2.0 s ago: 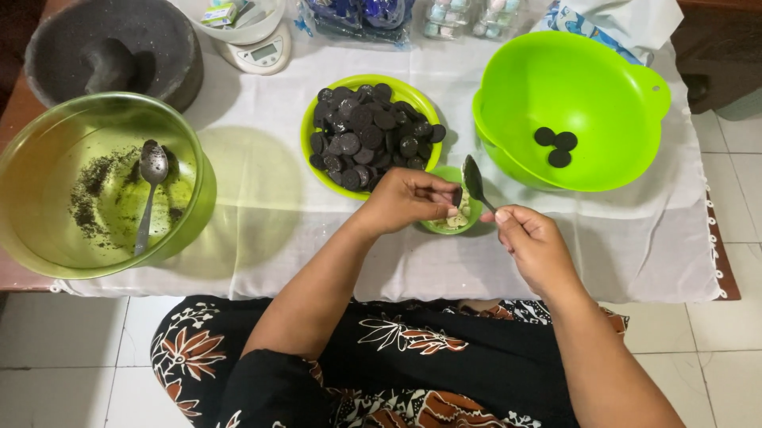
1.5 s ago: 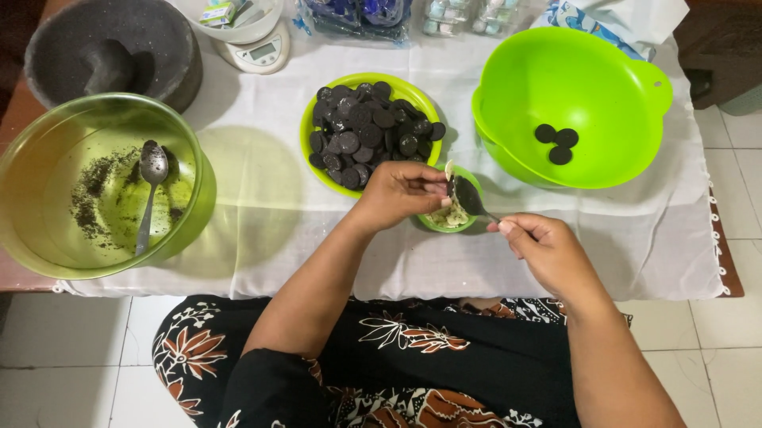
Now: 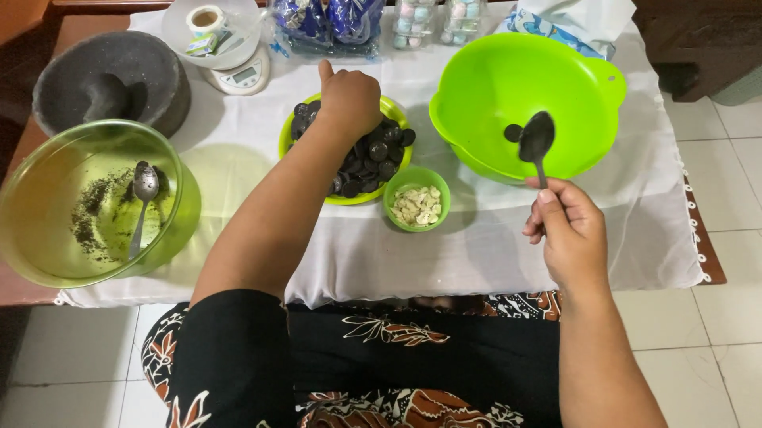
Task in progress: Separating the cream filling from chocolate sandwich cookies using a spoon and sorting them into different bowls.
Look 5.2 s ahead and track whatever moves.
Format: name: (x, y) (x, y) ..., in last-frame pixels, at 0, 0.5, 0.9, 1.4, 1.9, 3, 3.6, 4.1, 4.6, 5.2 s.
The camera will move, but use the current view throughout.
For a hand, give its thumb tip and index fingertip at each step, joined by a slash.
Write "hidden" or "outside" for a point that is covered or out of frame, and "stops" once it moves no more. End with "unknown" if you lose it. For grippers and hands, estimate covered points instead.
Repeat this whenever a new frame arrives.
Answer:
dark metal spoon: (538, 152) (614, 141) (608, 144) (604, 142) (604, 145) (433, 163) (475, 135) (484, 134) (482, 135) (469, 132)
chocolate sandwich cookie: (526, 153) (526, 153) hidden hidden hidden (427, 169) (443, 156) (451, 155) (449, 157) (435, 169)
left hand: (370, 109)/(359, 107) (510, 128)/(533, 124) (503, 163)/(514, 163) (509, 159)/(518, 157) (500, 156)/(506, 154) (425, 180)/(422, 162) (423, 178)/(425, 152) (363, 121)/(347, 100) (344, 132)/(337, 112) (434, 196)/(432, 152)
right hand: (545, 195)/(531, 183) (597, 184)/(589, 173) (596, 184)/(584, 171) (592, 183)/(579, 169) (589, 184)/(576, 173) (428, 185)/(432, 171) (460, 163)/(455, 165) (466, 163)/(460, 169) (465, 162)/(461, 165) (449, 174)/(448, 179)

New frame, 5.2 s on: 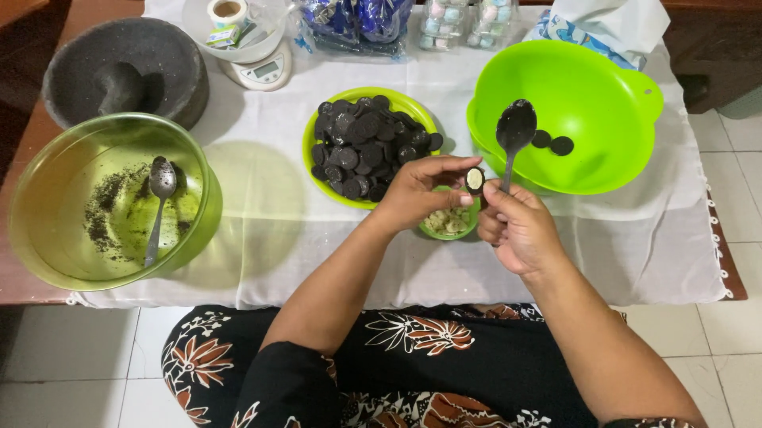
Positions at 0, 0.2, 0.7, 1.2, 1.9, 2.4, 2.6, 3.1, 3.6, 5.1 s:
dark metal spoon: (513, 143) (510, 144) (463, 170) (465, 161) (488, 167) (485, 186) (509, 178) (551, 143) (601, 133) (673, 130)
chocolate sandwich cookie: (475, 180) (474, 178) (435, 143) (441, 151) (466, 178) (462, 175) (460, 181) (445, 196) hidden hidden
left hand: (473, 206)/(473, 161) (478, 204)/(477, 161) (446, 162)/(430, 129) (450, 170)/(437, 144) (466, 196)/(463, 167) (460, 190)/(456, 166) (453, 197)/(461, 172) (441, 210)/(453, 185) (382, 121)/(381, 103) (546, 155)/(554, 148)
right hand: (488, 185)/(487, 190) (489, 184)/(483, 190) (491, 191)/(474, 194) (493, 186)/(476, 190) (514, 188)/(499, 208) (517, 201)/(506, 223) (542, 197)/(530, 214) (569, 182)/(554, 183) (599, 175)/(586, 172) (652, 169)/(633, 167)

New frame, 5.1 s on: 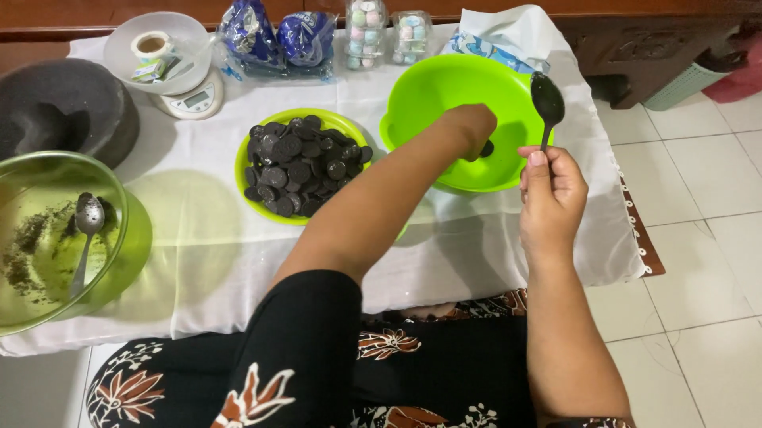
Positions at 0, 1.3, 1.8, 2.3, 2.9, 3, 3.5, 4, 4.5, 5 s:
dark metal spoon: (549, 113) (388, 168) (427, 144) (415, 154) (405, 171) (405, 170) (408, 171) (418, 159) (409, 159) (378, 174)
chocolate sandwich cookie: hidden (384, 177) (378, 186) (363, 168) (365, 167) (365, 167) (365, 169) (297, 164) (346, 161) (351, 154)
left hand: (469, 149)/(476, 141) (379, 194)/(374, 175) (377, 197)/(380, 169) (363, 180)/(362, 160) (362, 184)/(362, 159) (363, 184)/(362, 158) (363, 185)/(362, 159) (303, 176)/(293, 159) (351, 182)/(339, 147) (360, 175)/(341, 142)
right hand: (537, 151)/(523, 151) (395, 182)/(392, 183) (415, 175)/(411, 176) (442, 168)/(437, 164) (436, 178)/(437, 174) (436, 178)/(439, 174) (438, 178)/(439, 173) (445, 172)/(448, 167) (433, 182)/(418, 187) (406, 199)/(394, 202)

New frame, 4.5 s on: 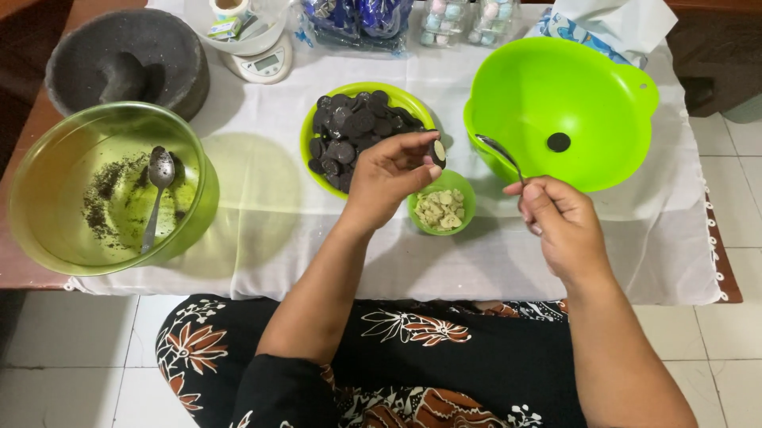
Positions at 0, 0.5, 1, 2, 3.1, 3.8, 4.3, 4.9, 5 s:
dark metal spoon: (506, 158) (472, 170) (475, 170) (495, 151) (493, 157) (518, 168) (523, 160) (520, 161) (525, 157)
chocolate sandwich cookie: (438, 152) (445, 146) (450, 147) (478, 184) (481, 174) (442, 187) (429, 213) (429, 214) (426, 195)
left hand: (442, 175)/(433, 137) (453, 169)/(437, 132) (454, 169)/(440, 134) (476, 205)/(469, 151) (482, 193)/(477, 165) (442, 204)/(452, 171) (428, 229)/(442, 204) (420, 226)/(432, 214) (415, 196)/(440, 186)
right hand: (530, 184)/(511, 188) (499, 199)/(484, 200) (499, 197)/(482, 199) (517, 184)/(498, 190) (519, 182)/(500, 197) (547, 192)/(532, 203) (554, 184)/(536, 196) stops

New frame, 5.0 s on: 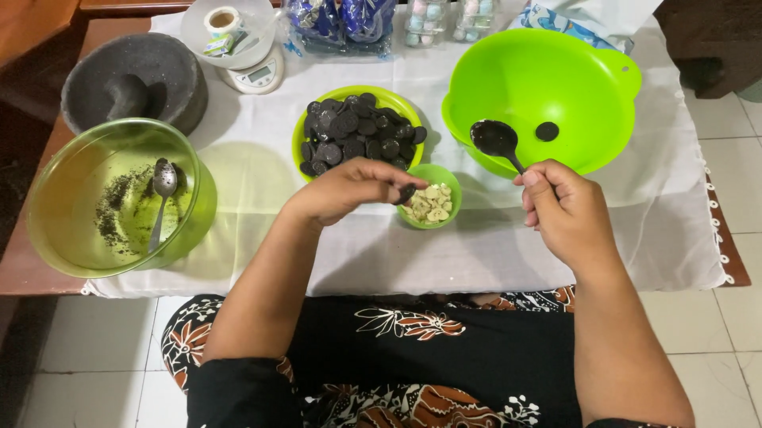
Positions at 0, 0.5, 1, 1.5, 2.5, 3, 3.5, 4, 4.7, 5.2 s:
dark metal spoon: (504, 149) (537, 121) (646, 101) (654, 104) (586, 119) (466, 166) (518, 138) (505, 143) (466, 154) (439, 164)
chocolate sandwich cookie: (406, 193) (396, 83) hidden hidden hidden hidden hidden hidden hidden hidden
chocolate sandwich cookie: (547, 131) (547, 131) (547, 131) (547, 128) (547, 121) (463, 174) (458, 172) (387, 128) (396, 133) (414, 141)
left hand: (395, 194)/(421, 183) (400, 94)/(391, 66) (459, 60)/(453, 55) (548, 152)/(547, 148) (545, 136)/(541, 113) (456, 181)/(453, 163) (451, 185)/(456, 158) (391, 144)/(380, 120) (402, 155)/(389, 117) (419, 157)/(404, 124)
right hand: (533, 174)/(518, 191) (560, 163)/(549, 160) (631, 149)/(624, 137) (638, 153)/(630, 143) (573, 162)/(566, 150) (462, 187)/(476, 196) (496, 163)/(490, 163) (487, 168)/(480, 162) (484, 175)/(462, 180) (465, 188)/(448, 193)

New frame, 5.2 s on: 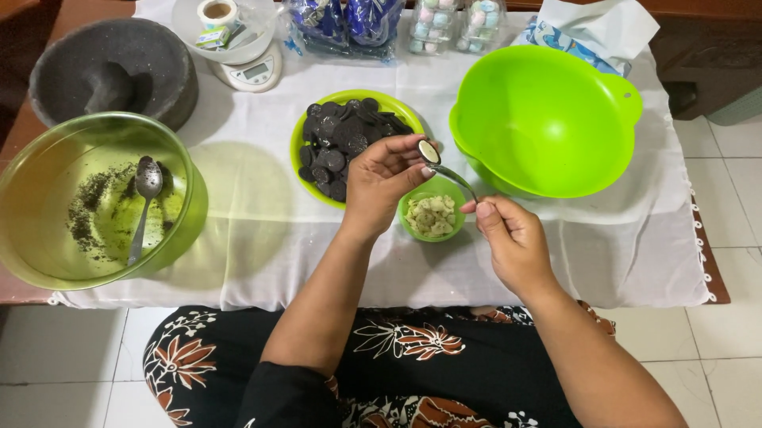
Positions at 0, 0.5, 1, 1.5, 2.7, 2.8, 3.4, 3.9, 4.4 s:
dark metal spoon: (456, 178) (458, 172) (462, 166) (467, 170) (505, 166) (492, 173) (491, 164) (497, 157) (660, 130)
chocolate sandwich cookie: (429, 152) (441, 167) (444, 165) (456, 179) (435, 185) (436, 177) (418, 152) hidden hidden
left hand: (436, 170)/(422, 135) (447, 186)/(435, 152) (444, 182)/(434, 149) (454, 199)/(447, 171) (427, 184)/(443, 165) (430, 181)/(443, 162) (419, 175)/(412, 143) (308, 154)/(299, 154) (462, 119)/(422, 109)
right hand: (482, 205)/(463, 208) (481, 200)/(462, 204) (483, 194)/(464, 201) (490, 192)/(477, 209) (530, 190)/(518, 198) (513, 197)/(506, 203) (510, 190)/(501, 195) (516, 185)/(504, 187) (617, 170)/(642, 153)

